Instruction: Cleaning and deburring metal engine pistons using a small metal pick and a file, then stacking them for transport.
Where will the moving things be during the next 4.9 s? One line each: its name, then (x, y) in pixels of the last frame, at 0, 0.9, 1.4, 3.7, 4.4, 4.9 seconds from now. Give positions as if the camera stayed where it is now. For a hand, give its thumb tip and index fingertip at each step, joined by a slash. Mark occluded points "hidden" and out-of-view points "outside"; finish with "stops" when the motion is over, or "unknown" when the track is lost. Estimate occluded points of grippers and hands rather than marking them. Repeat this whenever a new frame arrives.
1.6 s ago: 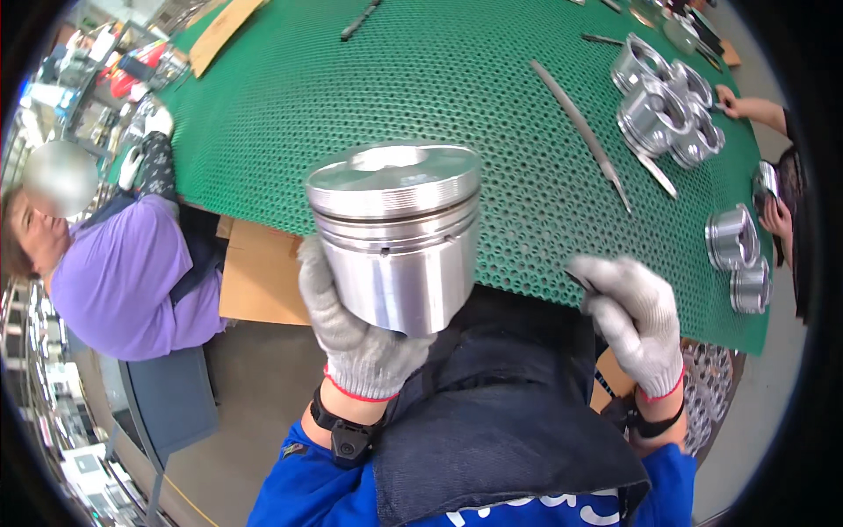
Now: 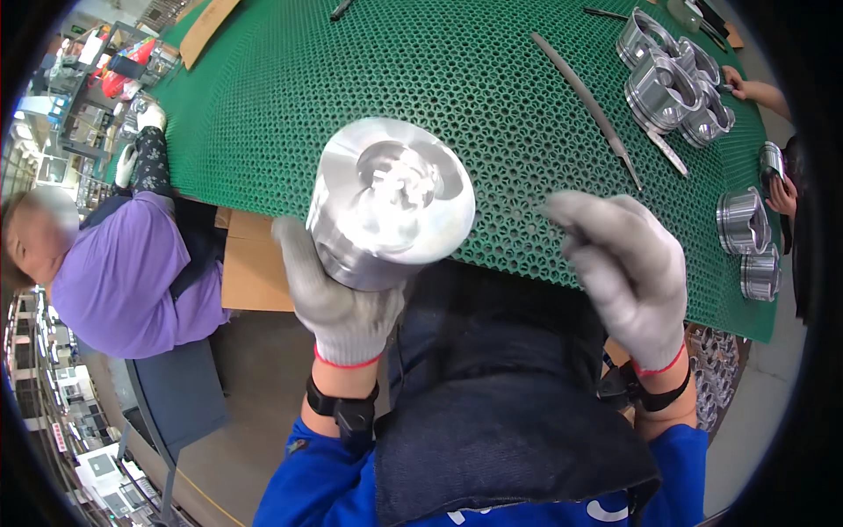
shiny metal engine piston: (389, 202) (470, 195) (497, 185) (561, 239) (542, 207) (489, 199)
small metal pick: hidden hidden (526, 169) hidden (572, 249) (580, 260)
left hand: (287, 234)/(362, 171) (440, 247)/(437, 211) (487, 155)/(477, 145) (549, 229)/(587, 176) (544, 160)/(564, 143) (495, 241)/(425, 148)
right hand: (575, 253)/(556, 201) (654, 282)/(630, 246) (568, 194)/(549, 169) (624, 278)/(610, 287) (589, 257)/(612, 255) (617, 312)/(607, 315)

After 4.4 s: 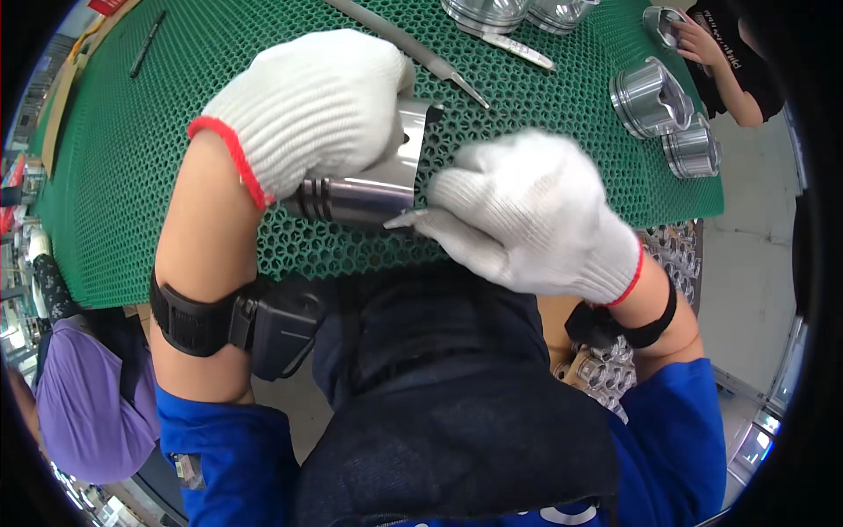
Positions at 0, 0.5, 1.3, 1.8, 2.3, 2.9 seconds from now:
shiny metal engine piston: (369, 178) (286, 205) (427, 226) (393, 189) (289, 195) (305, 211)
small metal pick: (406, 219) (421, 227) (447, 242) (451, 240) (460, 77) hidden
long flat metal file: (402, 41) (402, 41) (402, 41) (402, 41) (394, 34) (290, 260)
left hand: (347, 126)/(372, 94) (313, 247)/(203, 186) (403, 223)/(418, 145) (376, 132)/(402, 99) (286, 191)/(255, 143) (292, 199)/(267, 157)
right hand: (432, 219)/(466, 204) (498, 270)/(494, 272) (451, 246)/(454, 242) (468, 252)/(498, 234) (488, 79)/(468, 39) (498, 306)/(453, 262)

